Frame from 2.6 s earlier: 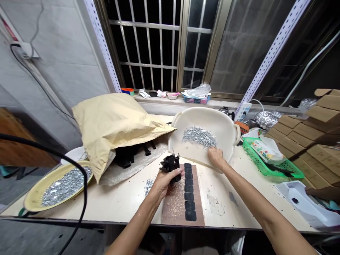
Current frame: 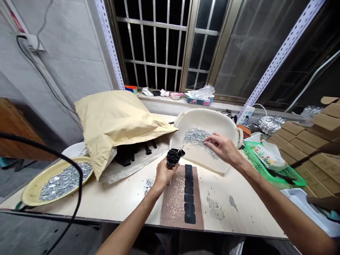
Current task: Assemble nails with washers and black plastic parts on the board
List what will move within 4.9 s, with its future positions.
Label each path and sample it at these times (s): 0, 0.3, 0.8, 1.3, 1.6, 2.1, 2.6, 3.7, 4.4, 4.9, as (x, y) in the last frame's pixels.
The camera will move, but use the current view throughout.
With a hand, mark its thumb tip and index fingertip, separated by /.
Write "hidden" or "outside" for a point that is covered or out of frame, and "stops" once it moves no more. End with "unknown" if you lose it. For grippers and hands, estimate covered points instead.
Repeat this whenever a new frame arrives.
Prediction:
bunch of black plastic parts: (174, 157) (178, 158) (173, 158) (179, 158) (183, 156) (179, 157) (156, 152) (152, 144) (153, 146) (160, 151)
silver nail: (204, 144) (181, 160) hidden hidden hidden hidden hidden hidden hidden hidden
left hand: (179, 165)/(176, 166) (183, 166)/(181, 164) (180, 162)/(176, 164) (187, 159)/(188, 157) (187, 160)/(185, 156) (184, 161)/(181, 155) (169, 150)/(167, 156) (166, 145)/(165, 147) (165, 147)/(166, 149) (170, 150)/(169, 152)
right hand: (206, 144)/(204, 145) (187, 155)/(187, 158) (199, 147)/(197, 137) (188, 156)/(179, 152) (187, 156)/(184, 148) (185, 160)/(189, 148) (191, 161)/(200, 149) (195, 174)/(196, 171) (199, 174)/(200, 170) (203, 175)/(204, 171)

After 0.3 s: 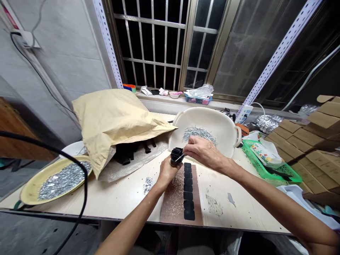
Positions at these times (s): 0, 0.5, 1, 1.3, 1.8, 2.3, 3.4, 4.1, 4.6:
bunch of black plastic parts: (176, 156) (172, 156) (178, 156) (182, 154) (178, 155) (155, 150) (151, 142) (152, 144) (159, 149)
left hand: (181, 164)/(180, 162) (178, 160)/(175, 162) (186, 157)/(187, 154) (185, 158)/(184, 154) (183, 159)/(180, 153) (168, 148)/(166, 154) (164, 143)/(164, 145) (164, 145)/(164, 147) (169, 148)/(168, 150)
right hand: (185, 152)/(185, 155) (197, 145)/(196, 135) (187, 154)/(178, 150) (186, 154)/(182, 146) (184, 157)/(187, 146) (190, 159)/(198, 146) (194, 171)/(195, 169) (198, 171)/(198, 168) (201, 172)/(202, 169)

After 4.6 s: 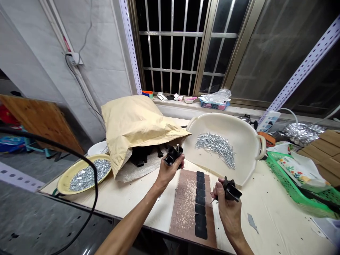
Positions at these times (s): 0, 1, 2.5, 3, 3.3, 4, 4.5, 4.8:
bunch of black plastic parts: (173, 154) (190, 164) (195, 160) (191, 165) (196, 170) (193, 165) (199, 164) (199, 161)
silver nail: hidden hidden (229, 149) (211, 145) (201, 154) hidden hidden hidden
left hand: (183, 154)/(182, 156) (197, 164)/(195, 166) (199, 167)/(201, 162) (199, 171)/(201, 165) (204, 180)/(205, 174) (203, 174)/(203, 170) (206, 169)/(203, 165) (201, 164)/(198, 165)
right hand: (217, 184)/(218, 180) (194, 158)/(193, 162) (230, 151)/(228, 153) (213, 143)/(215, 145) (203, 149)/(206, 150) (207, 154)/(201, 159) (201, 162)/(199, 160) (203, 161)/(201, 160)

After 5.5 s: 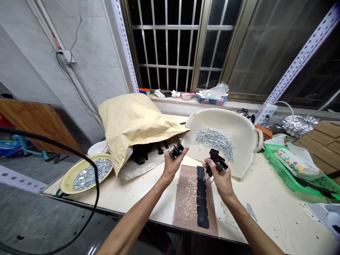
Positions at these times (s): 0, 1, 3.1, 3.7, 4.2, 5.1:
bunch of black plastic parts: (176, 151) (191, 149) (181, 159) stops
small metal washer: hidden hidden (158, 190) (164, 187) (174, 188) (179, 193)
left hand: (192, 154)/(185, 159) (196, 153)/(195, 155) (159, 192)/(160, 191) (165, 188)/(165, 191) (174, 190)/(175, 191) (179, 192)/(181, 191)
right hand: (209, 162)/(208, 160) (196, 142)/(187, 143) unknown

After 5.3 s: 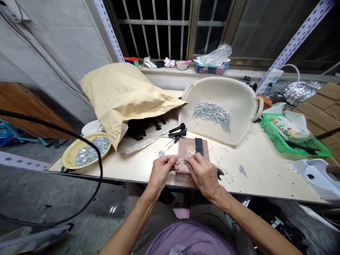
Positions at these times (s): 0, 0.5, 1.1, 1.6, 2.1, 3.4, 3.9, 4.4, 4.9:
black plastic part with nail: (193, 164) (194, 163) (194, 164) (193, 163) (195, 161) (205, 160) (205, 161) (206, 160) (219, 149)
small metal washer: (177, 159) (180, 157) (180, 156) (180, 156) (183, 155) (191, 153) (192, 155) (192, 155) hidden
left hand: (178, 157)/(179, 157) (180, 156)/(181, 158) (180, 156)/(180, 157) (179, 155)/(180, 157) (183, 153)/(183, 155) (193, 151)/(191, 155) (193, 153)/(191, 158) (191, 151)/(192, 157) (185, 151)/(188, 152)
right hand: (187, 162)/(186, 162) (189, 162)/(186, 162) (188, 161)/(186, 160) (187, 161)/(186, 159) (190, 159)/(188, 158) (199, 157)/(197, 158) (198, 158)/(196, 161) (199, 156)/(198, 161) (206, 146)/(206, 148)

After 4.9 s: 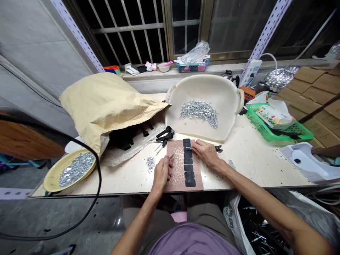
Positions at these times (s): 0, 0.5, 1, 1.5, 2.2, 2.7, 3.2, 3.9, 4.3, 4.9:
black plastic part with nail: (205, 149) (202, 144) (198, 156) (196, 159) (201, 147) (273, 179) (251, 170) hidden hidden hidden
black plastic part with nail: hidden hidden hidden hidden hidden hidden (161, 132) (156, 134) (155, 174) (181, 176)
left hand: (169, 157)/(174, 156) (176, 163)/(176, 153) (174, 163)/(174, 153) (173, 164)/(174, 154) (174, 164)/(175, 154) (157, 146)/(158, 143) (156, 140)/(154, 136) (149, 143)/(149, 144) (158, 175)/(163, 175) (145, 175)/(148, 172)
right hand: (192, 147)/(193, 149) (193, 150)/(193, 153) (192, 153)/(193, 156) (192, 152)/(193, 155) (190, 148)/(193, 151) (255, 175)/(255, 177) (248, 170)/(245, 174) (201, 173)/(195, 168) (163, 178)/(148, 176) (181, 180)/(174, 175)

